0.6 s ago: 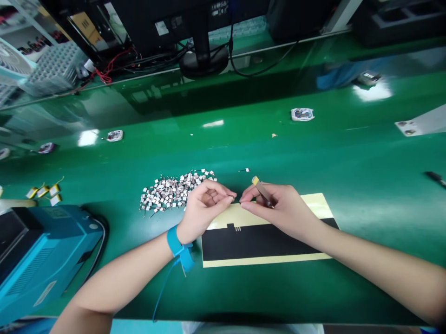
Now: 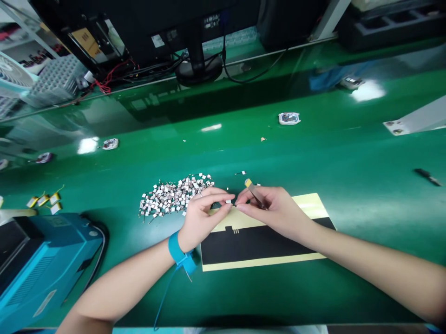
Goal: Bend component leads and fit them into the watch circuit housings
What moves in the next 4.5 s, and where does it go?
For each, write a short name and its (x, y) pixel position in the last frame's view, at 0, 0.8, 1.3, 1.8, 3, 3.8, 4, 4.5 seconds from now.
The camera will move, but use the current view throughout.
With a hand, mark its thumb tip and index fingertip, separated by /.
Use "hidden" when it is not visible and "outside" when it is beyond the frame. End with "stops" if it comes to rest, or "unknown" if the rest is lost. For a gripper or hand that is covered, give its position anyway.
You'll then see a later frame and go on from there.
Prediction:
yellow-tipped metal tweezers: (256, 194) (250, 201) (251, 198) (257, 188) (232, 239) (260, 192) (255, 190) (246, 196)
small silver component with wire leads: (231, 202) (232, 208) (233, 209) (233, 207) (250, 177) stops
small silver component with wire leads: hidden hidden hidden hidden (234, 201) (226, 199) (228, 202) (230, 210)
left hand: (231, 206)/(237, 198) (232, 214)/(234, 205) (230, 216)/(234, 208) (234, 213)/(230, 197) (235, 204)/(232, 203) (230, 204)/(234, 197) (230, 206)/(237, 197) (230, 212)/(233, 210)
right hand: (238, 205)/(240, 207) (237, 212)/(238, 214) (236, 214)/(243, 217) (236, 207)/(247, 207) (245, 228)/(239, 226) (239, 204)/(242, 206) (234, 203)/(237, 207) (234, 213)/(238, 214)

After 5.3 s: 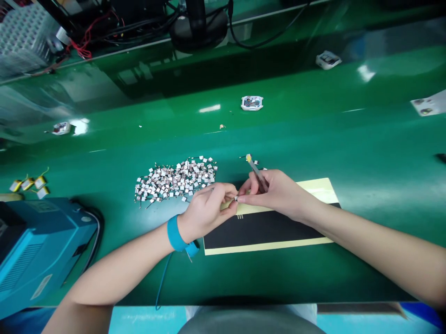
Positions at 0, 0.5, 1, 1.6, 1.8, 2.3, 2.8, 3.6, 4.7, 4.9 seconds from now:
yellow-tipped metal tweezers: (257, 173) (259, 172) (239, 222) (231, 231) (232, 227) (233, 224) (232, 223) (257, 180) (263, 165) (250, 191)
small silver component with wire leads: (236, 198) (247, 179) (257, 161) stops
small silver component with wire leads: hidden hidden hidden hidden hidden (236, 180) (236, 186) (235, 191) (247, 161) (248, 156)
left hand: (235, 201)/(235, 196) (236, 196)/(235, 191) (216, 174)/(218, 167) (224, 178)/(227, 172) (227, 180)/(236, 170) (234, 181)/(239, 178) (238, 189)/(245, 182) (232, 196)/(240, 186) (228, 184)/(235, 173) (219, 176)/(221, 168)
right hand: (242, 201)/(259, 196) (250, 190)/(254, 190) (239, 225)/(237, 213) (252, 217)/(238, 212) (256, 216)/(240, 215) (262, 218)/(240, 211) (247, 220)/(239, 217) (238, 195)/(239, 197) (251, 177)/(251, 176) (248, 191)/(243, 186)

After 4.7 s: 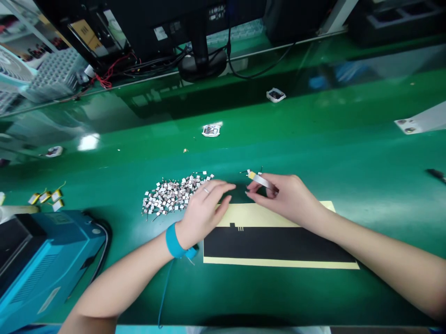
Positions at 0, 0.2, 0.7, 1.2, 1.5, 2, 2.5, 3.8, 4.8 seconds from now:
yellow-tipped metal tweezers: (261, 181) (251, 205) (233, 242) (234, 242) (233, 241) (234, 237) (261, 186) (255, 189) (239, 221)
small silver component with wire leads: hidden hidden hidden (226, 192) (237, 199) (237, 195) (237, 206) (236, 210) (260, 183)
left hand: (229, 198)/(236, 188) (221, 191)/(224, 182) (216, 189)/(215, 181) (227, 192)/(225, 194) (240, 199)/(235, 203) (238, 200)/(236, 196) (240, 208)/(235, 207) (237, 212)/(235, 200) (219, 185)/(216, 174)
right hand: (251, 192)/(251, 191) (249, 205)/(244, 200) (245, 236)/(234, 225) (247, 233)/(237, 227) (245, 234)/(238, 227) (244, 235)/(240, 232) (241, 210)/(246, 210) (235, 212)/(244, 213) (242, 220)/(240, 212)

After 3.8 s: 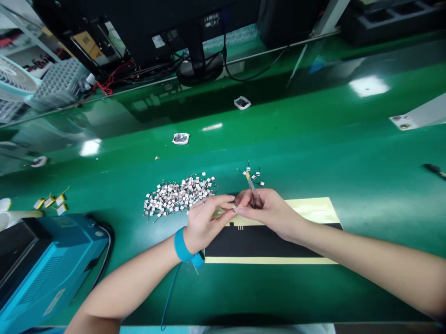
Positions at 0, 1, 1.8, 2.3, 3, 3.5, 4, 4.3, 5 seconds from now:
yellow-tipped metal tweezers: (252, 188) (239, 220) (232, 241) (232, 240) (231, 233) (231, 236) (260, 213) (259, 191) (257, 191)
small silver component with wire leads: (235, 209) (257, 182) stops
small silver component with wire leads: hidden hidden hidden (228, 190) (227, 189) (227, 189) (230, 198) (234, 205) (235, 209)
left hand: (236, 211)/(233, 200) (218, 185)/(215, 174) (215, 186)/(214, 186) (231, 193)/(227, 188) (225, 189)/(234, 183) (227, 191)/(235, 184) (231, 201)/(235, 197) (232, 208)/(234, 202) (237, 210)/(237, 207)
right hand: (233, 211)/(242, 212) (242, 220)/(239, 211) (244, 231)/(240, 228) (244, 229)/(238, 227) (236, 235)/(238, 225) (237, 234)/(239, 227) (243, 217)/(244, 218) (237, 208)/(241, 212) (236, 209)/(241, 213)

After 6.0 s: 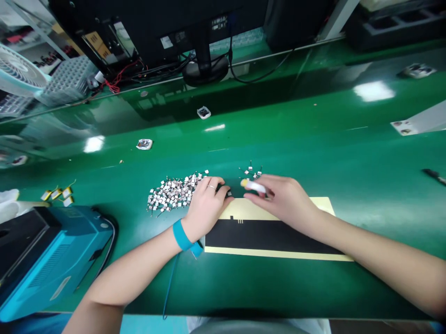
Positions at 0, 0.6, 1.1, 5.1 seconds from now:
yellow-tipped metal tweezers: (256, 186) (233, 232) (233, 228) (379, 101)
yellow sheet of black adhesive strips: (275, 227) (273, 228) (272, 225) (233, 221)
white watch housing with circuit board: (144, 144) (144, 144) (144, 144) (106, 95)
left hand: (231, 195)/(228, 188) (234, 194)/(238, 191) (234, 198)/(241, 195) (136, 113)/(95, 77)
right hand: (247, 195)/(248, 193) (241, 230)/(237, 221) (239, 229)/(236, 220) (334, 119)/(324, 117)

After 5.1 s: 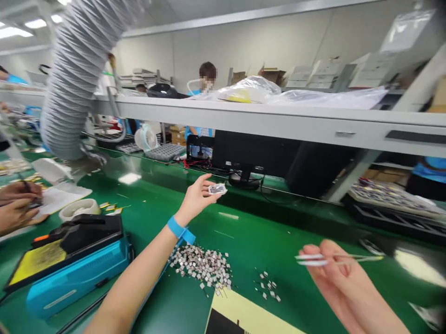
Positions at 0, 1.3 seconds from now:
yellow-tipped metal tweezers: (338, 259) outside
right hand: (321, 257)/(319, 254) (327, 318)/(335, 308)

